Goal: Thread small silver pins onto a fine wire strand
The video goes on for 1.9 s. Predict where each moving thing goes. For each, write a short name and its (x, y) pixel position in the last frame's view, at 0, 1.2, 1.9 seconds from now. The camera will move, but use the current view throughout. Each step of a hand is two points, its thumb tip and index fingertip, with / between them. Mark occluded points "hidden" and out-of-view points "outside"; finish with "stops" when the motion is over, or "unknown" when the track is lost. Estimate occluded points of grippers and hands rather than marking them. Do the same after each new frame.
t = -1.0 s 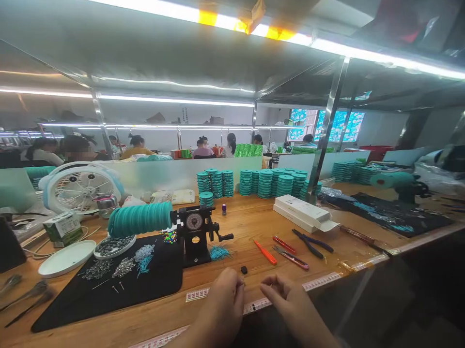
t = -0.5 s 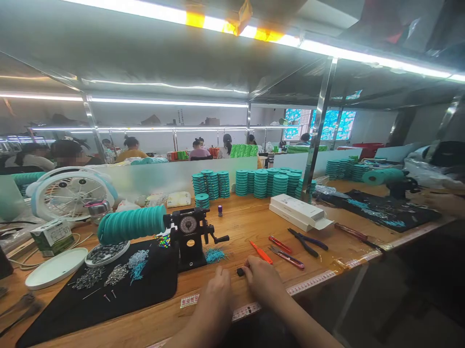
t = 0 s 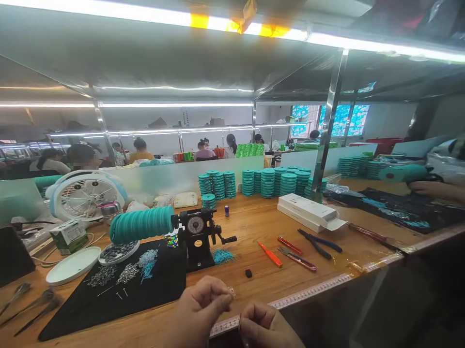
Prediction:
left hand: (227, 289)/(228, 300) (200, 294)/(195, 308) outside/(182, 343)
right hand: (241, 318)/(245, 331) (195, 294)/(199, 296) (182, 323)/(195, 326)

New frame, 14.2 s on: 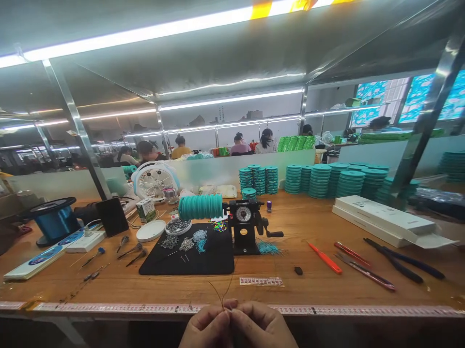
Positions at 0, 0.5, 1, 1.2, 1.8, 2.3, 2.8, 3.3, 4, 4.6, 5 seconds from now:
fine wire strand: (222, 304) (228, 308) (234, 312) (236, 316) (237, 309) (244, 309) (245, 289) (256, 260) (252, 261) (253, 252) (251, 258)

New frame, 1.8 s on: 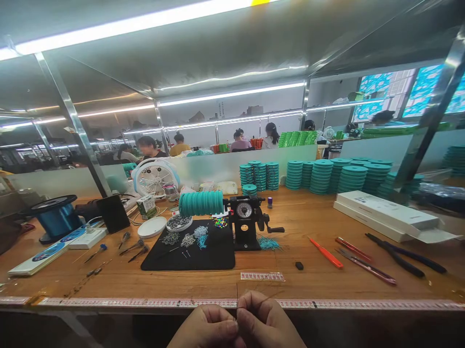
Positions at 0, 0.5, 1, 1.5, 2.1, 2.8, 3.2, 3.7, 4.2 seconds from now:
fine wire strand: (238, 304) (245, 304) (245, 284) (257, 256) (253, 257) (253, 248) (252, 254) (251, 254) (246, 251)
right hand: (240, 312)/(240, 315) (244, 313)/(245, 321) (264, 270)/(266, 269) (276, 241)/(283, 250) (264, 259)/(259, 260) (261, 239)/(261, 246) (260, 260)/(266, 267) (252, 247)/(256, 258) (245, 250)/(250, 257)

